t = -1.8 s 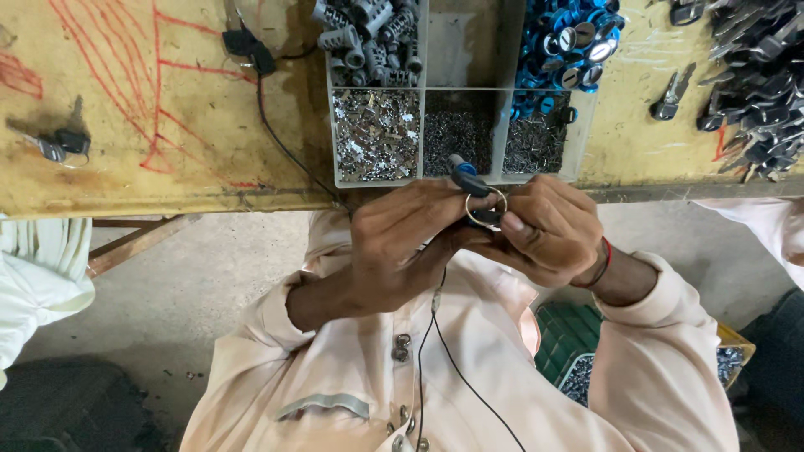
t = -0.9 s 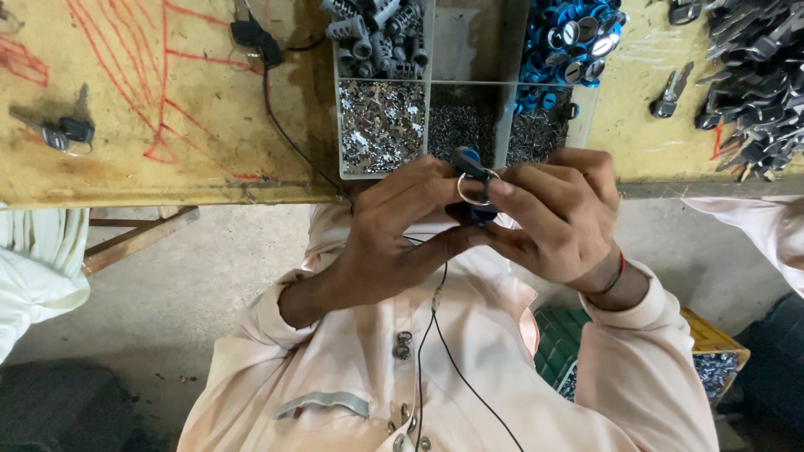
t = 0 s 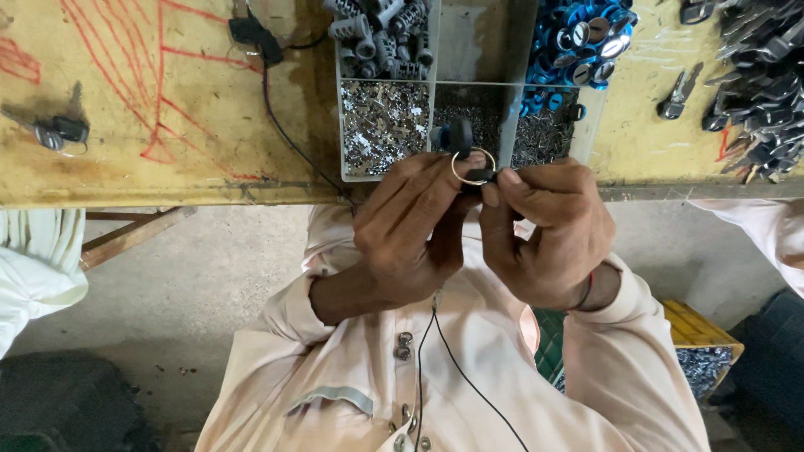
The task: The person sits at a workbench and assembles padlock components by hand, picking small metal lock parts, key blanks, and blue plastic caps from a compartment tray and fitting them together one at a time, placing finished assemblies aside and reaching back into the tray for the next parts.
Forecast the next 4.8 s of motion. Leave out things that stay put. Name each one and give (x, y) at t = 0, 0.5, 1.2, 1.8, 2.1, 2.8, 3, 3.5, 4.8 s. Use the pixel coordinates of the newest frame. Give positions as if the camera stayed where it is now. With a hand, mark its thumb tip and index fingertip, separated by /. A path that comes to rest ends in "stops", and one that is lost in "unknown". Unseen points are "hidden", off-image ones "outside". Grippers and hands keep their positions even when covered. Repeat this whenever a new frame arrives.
small metal lock part: hidden hidden hidden hidden (413, 161) (481, 173) (481, 180) (473, 194) (474, 189)
left hand: (468, 184)/(472, 151) (483, 202)/(477, 157) (397, 149)/(382, 139) (395, 169)/(386, 162) (404, 162)/(406, 149) (461, 185)/(474, 158) (465, 185)/(474, 164) (466, 190)/(470, 172) (469, 195)/(467, 181)
right hand: (492, 178)/(513, 183) (473, 195)/(511, 149) (471, 166)/(479, 150) (461, 151)/(472, 138) (475, 148)/(480, 139) (491, 172)/(478, 175) (489, 176)/(478, 182) (484, 188)/(499, 162) (551, 151)/(562, 141)

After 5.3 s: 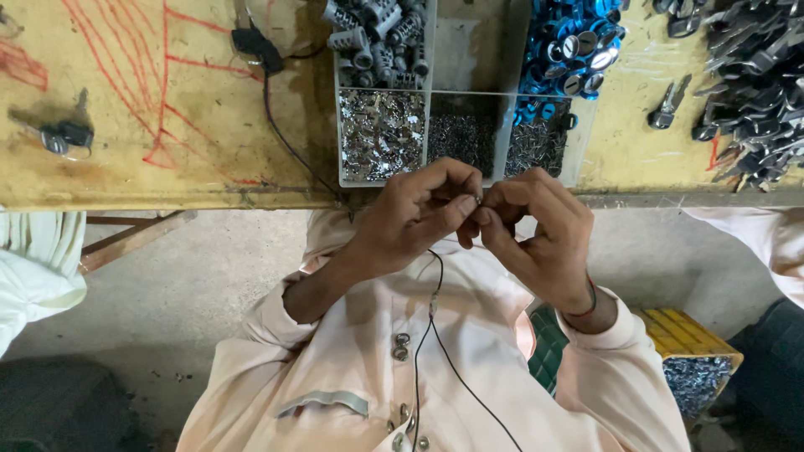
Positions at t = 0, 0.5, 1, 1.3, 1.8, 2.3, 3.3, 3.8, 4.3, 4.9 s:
grey lock cylinder: hidden hidden hidden hidden hidden (469, 189) (470, 194) (472, 203) (470, 206) (454, 209)
small metal lock part: (479, 201) (478, 207) (465, 215) (451, 216) (452, 190) (459, 202) (465, 199) hidden hidden hidden
left hand: (468, 201)/(475, 196) (466, 209)/(470, 202) (454, 220)/(460, 211) (444, 224)/(447, 205) (439, 199)/(448, 188) (449, 210)/(453, 200) (461, 205)/(452, 198) (456, 208)/(446, 207) (460, 214)/(446, 208) (449, 222)/(453, 204)
right hand: (485, 212)/(492, 200) (487, 207)/(496, 199) (468, 218)/(477, 209) (466, 217)/(469, 202) (445, 48)/(441, 37) (469, 192)/(466, 167) (492, 202)/(478, 182) (489, 200)/(481, 187) (483, 200)/(477, 194) (515, 174)/(521, 160)

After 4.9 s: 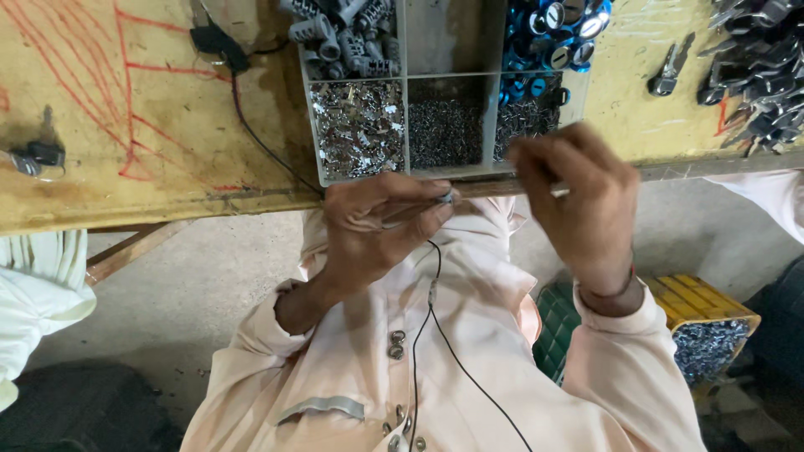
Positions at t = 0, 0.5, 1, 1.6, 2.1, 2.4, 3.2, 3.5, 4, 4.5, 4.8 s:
grey lock cylinder: (445, 197) (465, 191) (458, 190) (450, 201) (452, 210) (448, 209) (475, 207) (468, 222) (470, 218) (475, 192) (476, 194)
blue lock cap: hidden hidden hidden hidden hidden hidden hidden hidden (554, 139) (547, 143) (489, 193)
left hand: (441, 211)/(443, 192) (462, 210)/(461, 182) (452, 211)/(459, 179) (447, 222)/(453, 184) (447, 225)/(450, 197) (445, 218)/(444, 202) (468, 219)/(472, 207) (460, 231)/(463, 216) (464, 228)/(468, 212) (462, 213)/(466, 203) (468, 216)/(469, 205)
right hand: (508, 155)/(514, 139) (555, 95)/(558, 97) (474, 204)/(472, 187) (470, 212)/(492, 189) (471, 213)/(495, 188) (585, 111)/(588, 102) (551, 115)/(565, 103) (549, 114)/(561, 109) (565, 145)/(562, 125) (556, 134)/(543, 124) (503, 195)/(496, 180)

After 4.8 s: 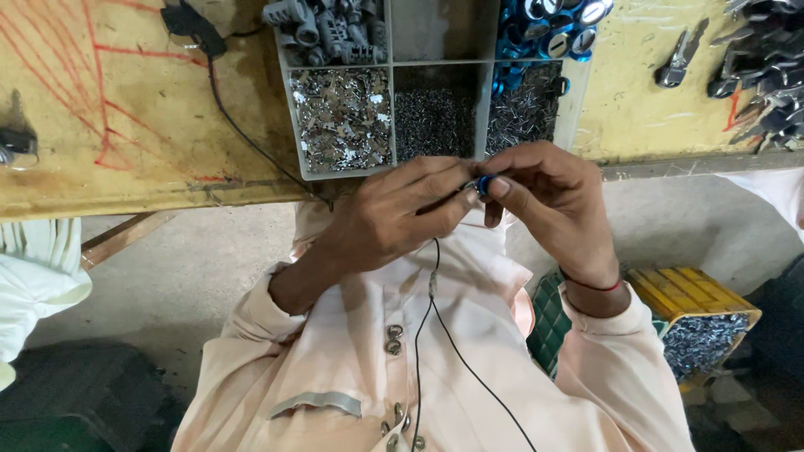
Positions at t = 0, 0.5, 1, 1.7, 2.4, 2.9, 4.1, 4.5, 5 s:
pair of black-headed keys on a ring: (676, 64) (676, 64) (690, 72) (698, 67) (537, 187) (585, 164) (619, 79) stops
grey lock cylinder: (470, 187) (465, 207) (455, 184) (452, 182) (511, 171) (551, 164) (652, 42) stops
blue lock cap: (484, 186) (470, 213) (465, 186) (464, 184) (477, 195) (574, 160) (638, 57) stops
small metal lock part: hidden hidden hidden hidden hidden hidden hidden (455, 168) (461, 186)
left hand: (461, 210)/(462, 199) (465, 227)/(473, 202) (460, 195)/(465, 170) (459, 192)/(467, 165) (460, 194)/(473, 170) (478, 211)/(471, 135) (396, 158)/(399, 143) (436, 171)/(443, 153) (447, 194)/(448, 180)
right hand: (498, 188)/(492, 172) (474, 225)/(480, 183) (677, 76)/(692, 66) (700, 81)/(715, 59) (549, 177)/(536, 142) (563, 176)/(595, 92) (456, 144)/(456, 132) (467, 162)/(459, 162) (471, 181)/(479, 154)

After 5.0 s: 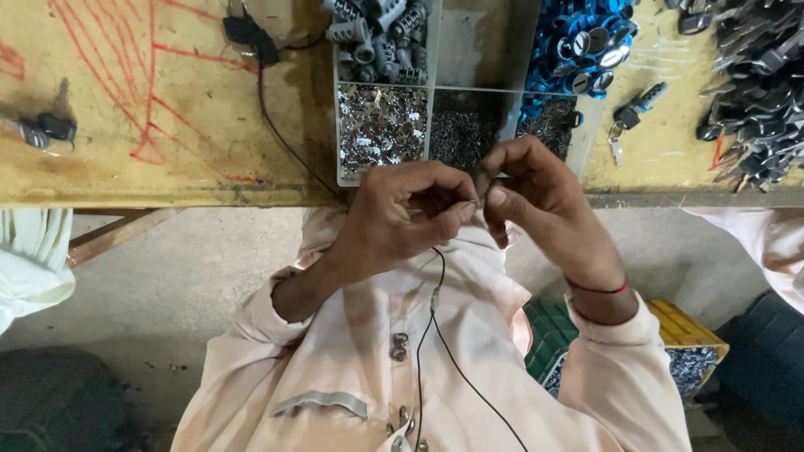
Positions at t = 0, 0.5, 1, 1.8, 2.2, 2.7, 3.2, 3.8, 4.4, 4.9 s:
grey lock cylinder: hidden hidden hidden hidden hidden hidden (410, 15) (463, 173) (462, 184) (473, 198)
small metal lock part: (479, 205) (469, 191) (482, 186) (475, 185) (455, 215) (445, 204) (460, 219) (444, 192) (453, 190) hidden
left hand: (466, 210)/(467, 198) (461, 197)/(461, 185) (467, 187)/(474, 178) (462, 188)/(465, 178) (443, 212)/(452, 202) (434, 202)/(440, 200) (449, 222)/(456, 213) (432, 193)/(436, 186) (451, 194)/(436, 195) (467, 211)/(464, 189)
right hand: (490, 200)/(498, 176) (550, 151)/(559, 146) (486, 195)/(499, 184) (478, 187)/(497, 173) (463, 222)/(473, 202) outside (415, 29)/outside (462, 191)/(464, 151) (478, 185)/(461, 163) (460, 197)/(464, 159)

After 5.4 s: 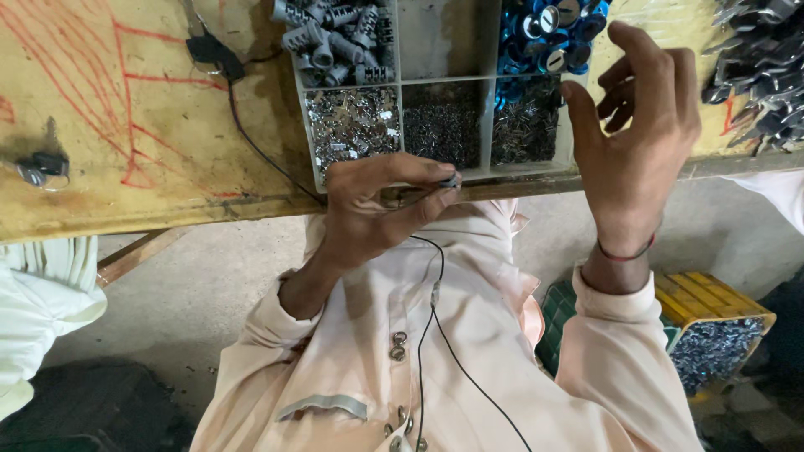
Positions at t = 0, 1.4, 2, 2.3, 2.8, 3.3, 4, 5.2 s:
pair of black-headed keys on a ring: (616, 92) (616, 92) (627, 161) (483, 195) (482, 186) (488, 178) (473, 162) (477, 176)
grey lock cylinder: (646, 56) (646, 56) (557, 151) (476, 160) (483, 134) (476, 150) (444, 117) (456, 142)
blue lock cap: (632, 71) (632, 71) (583, 152) (480, 166) (484, 151) (480, 153) (455, 125) (467, 152)
grey lock cylinder: (450, 181) (467, 222) (462, 204) hidden hidden hidden (450, 188) (444, 201)
blue lock cap: hidden (479, 224) (475, 206) (474, 201) (474, 191) (474, 183) (470, 187) (460, 203)
left hand: (449, 192)/(444, 173) (476, 229)/(479, 201) (479, 209)/(472, 184) (469, 200)/(459, 181) (469, 203)/(461, 174) (462, 177)/(459, 162) (467, 209)/(456, 163) (466, 213)/(451, 180)
right hand: (569, 88)/(609, 49) (507, 219)/(499, 176) (610, 176)/(642, 166) (496, 203)/(521, 205) (493, 186)/(517, 188) (495, 183)/(520, 192) (462, 204)/(499, 170) (468, 213)/(507, 179)

